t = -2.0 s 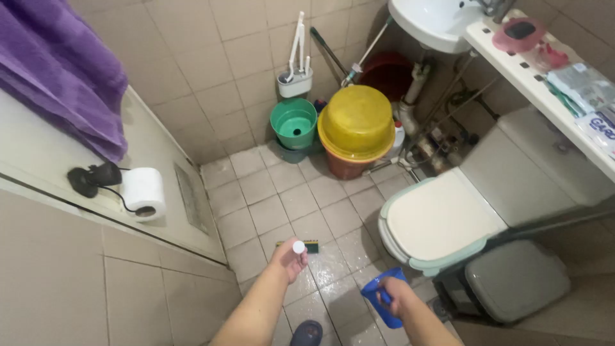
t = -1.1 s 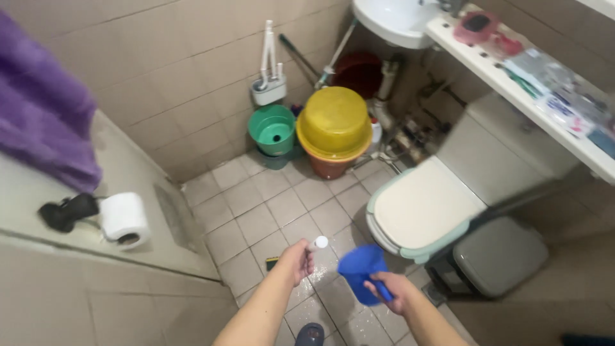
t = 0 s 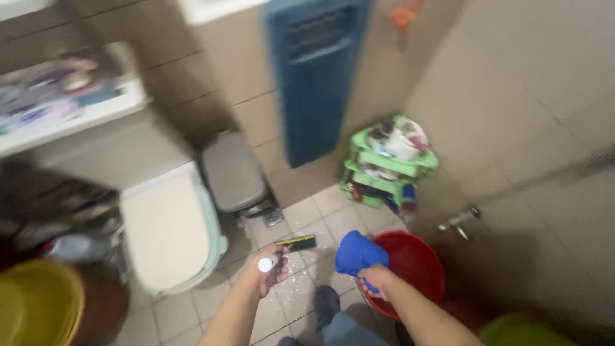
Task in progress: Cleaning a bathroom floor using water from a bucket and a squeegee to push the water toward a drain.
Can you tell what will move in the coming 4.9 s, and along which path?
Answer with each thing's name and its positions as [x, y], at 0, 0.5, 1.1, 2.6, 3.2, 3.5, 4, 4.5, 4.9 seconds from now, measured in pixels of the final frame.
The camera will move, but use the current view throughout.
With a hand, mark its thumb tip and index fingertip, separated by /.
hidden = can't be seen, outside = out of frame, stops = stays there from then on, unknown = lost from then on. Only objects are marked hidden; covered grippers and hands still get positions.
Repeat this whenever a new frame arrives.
blue plastic water dipper: [361, 256] [392, 278] [402, 279] [286, 234] outside outside outside outside outside
long-handled green and yellow floor squeegee brush: [279, 255] [337, 212] [366, 197] [232, 274] outside outside outside outside outside
left hand: [282, 248]/[285, 253] [343, 218]/[343, 215] [372, 203]/[368, 200] [234, 266]/[231, 265] outside outside outside outside outside
right hand: [357, 274]/[359, 278] [380, 296]/[381, 297] [380, 303]/[383, 302] [333, 251]/[333, 249] [227, 325]/[231, 320] [200, 335]/[206, 330] outside outside outside

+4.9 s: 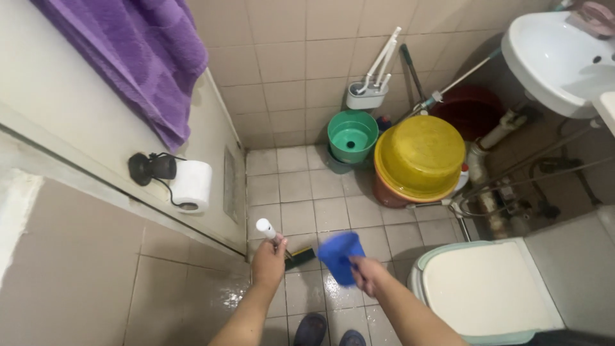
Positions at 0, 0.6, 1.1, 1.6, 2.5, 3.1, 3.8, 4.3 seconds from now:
blue plastic water dipper: [342, 257] [348, 246] [355, 259] [363, 250] [393, 254] [392, 324] [424, 302] outside
long-handled green and yellow floor squeegee brush: [279, 244] [283, 239] [284, 236] [300, 232] [312, 232] [309, 234] [336, 235] [421, 300]
left hand: [285, 240]/[281, 241] [290, 237]/[286, 238] [291, 233]/[286, 234] [306, 230]/[303, 229] [319, 230]/[314, 229] [314, 231]/[311, 230] [346, 237]/[340, 234] [432, 310]/[423, 299]
right hand: [350, 256]/[354, 266] [366, 265]/[367, 274] [359, 261]/[360, 272] [376, 264]/[374, 273] [388, 260]/[388, 269] [394, 292]/[396, 300] [406, 306]/[408, 314] outside

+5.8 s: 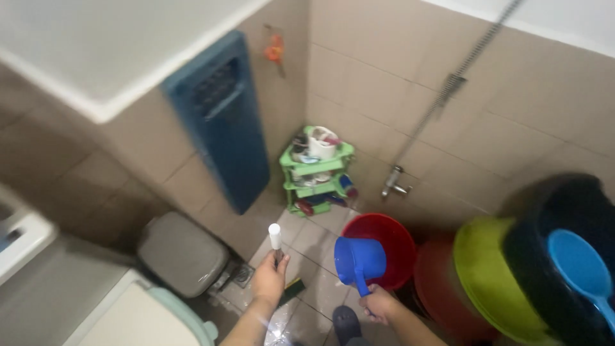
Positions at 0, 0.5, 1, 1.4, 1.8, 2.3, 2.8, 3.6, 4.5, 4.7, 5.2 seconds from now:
blue plastic water dipper: [359, 261] [385, 256] [399, 253] [399, 244] [383, 253] [383, 248] [348, 239] outside outside outside outside
long-handled green and yellow floor squeegee brush: [279, 259] [311, 233] [328, 220] [324, 214] [319, 209] [320, 225] [284, 274] outside outside outside outside
left hand: [288, 256]/[281, 256] [319, 229]/[311, 229] [338, 218]/[327, 221] [334, 215]/[328, 217] [329, 209]/[325, 207] [328, 223]/[323, 222] [291, 270]/[284, 274] outside outside outside outside
right hand: [360, 303]/[362, 296] [384, 294]/[385, 290] [394, 285]/[397, 279] [398, 274]/[401, 273] [376, 268]/[383, 268] [412, 277]/[414, 286] [382, 249]/[385, 252] outside outside outside outside

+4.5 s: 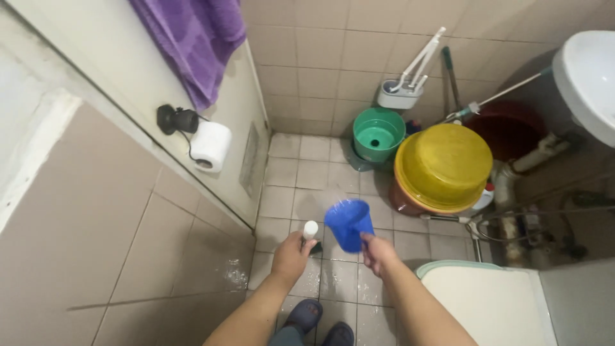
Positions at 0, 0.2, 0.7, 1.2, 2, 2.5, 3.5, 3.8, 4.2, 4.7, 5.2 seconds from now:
blue plastic water dipper: [350, 225] [341, 209] [379, 278] [361, 220] [367, 281] [382, 266] outside outside outside outside outside
long-handled green and yellow floor squeegee brush: [307, 240] [303, 235] [301, 232] [299, 232] [301, 226] [318, 219] [406, 290] outside outside outside outside
left hand: [315, 241]/[305, 239] [310, 240]/[302, 235] [309, 232]/[301, 232] [307, 233]/[301, 232] [309, 226]/[304, 225] [326, 222]/[319, 221] [412, 301]/[405, 290] outside outside outside outside
right hand: [363, 234]/[365, 244] [363, 230]/[365, 237] [384, 278]/[387, 287] [369, 220]/[370, 231] [378, 262]/[378, 270] [393, 261]/[391, 268] outside outside outside outside outside

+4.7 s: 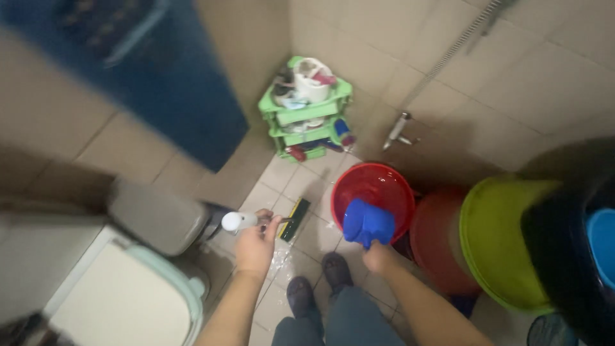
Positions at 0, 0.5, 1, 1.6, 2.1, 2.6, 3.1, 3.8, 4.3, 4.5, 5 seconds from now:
blue plastic water dipper: [368, 224] [388, 208] [363, 205] [384, 185] [410, 204] [418, 194] [395, 197] [340, 181] [336, 193] [337, 187] [331, 179]
long-handled green and yellow floor squeegee brush: [264, 222] [281, 198] [286, 202] [312, 186] [327, 179] [316, 188] [319, 188] [266, 220] [238, 243] [235, 256] [257, 234]
left hand: [280, 219]/[273, 221] [297, 195]/[289, 193] [300, 200]/[293, 206] [320, 185]/[313, 184] [337, 179]/[329, 177] [327, 187]/[319, 186] [329, 186]/[321, 185] [274, 217]/[267, 215] [248, 242]/[240, 241] [244, 255]/[235, 252] [266, 232]/[257, 232]
right hand: [364, 248]/[373, 245] [371, 236]/[378, 235] [388, 226]/[386, 232] [400, 192]/[398, 195] [423, 209]/[423, 213] [434, 195]/[431, 200] [414, 201]/[413, 208] [334, 200]/[333, 203] [346, 204]/[343, 208] [333, 214]/[332, 211] [348, 221]/[347, 209]

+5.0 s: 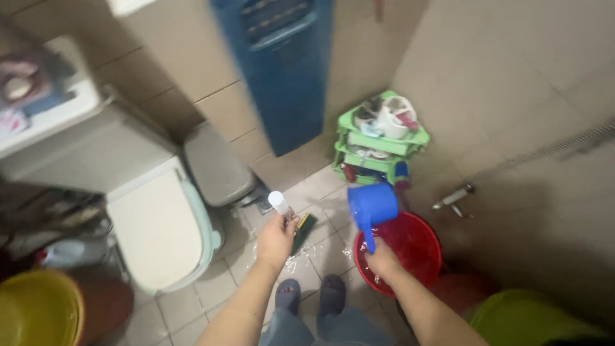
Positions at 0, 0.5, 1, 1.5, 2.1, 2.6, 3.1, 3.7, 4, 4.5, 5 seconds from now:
blue plastic water dipper: [372, 208] [390, 253] [409, 271] [392, 249] [380, 244] [380, 244] hidden hidden hidden hidden hidden
long-handled green and yellow floor squeegee brush: [289, 218] [330, 192] [344, 181] [357, 180] [340, 204] [281, 222] [222, 327] outside outside outside outside
left hand: [297, 220]/[290, 217] [339, 198]/[322, 199] [357, 188]/[353, 186] [371, 188]/[367, 187] [343, 209]/[344, 198] [289, 224]/[282, 221] [239, 309]/[237, 305] outside outside outside outside
right hand: [368, 251]/[372, 241] [385, 273]/[378, 279] [377, 286]/[386, 290] [384, 261]/[390, 266] [349, 194]/[343, 191] [276, 189]/[271, 210] [237, 315]/[231, 311] outside outside outside outside

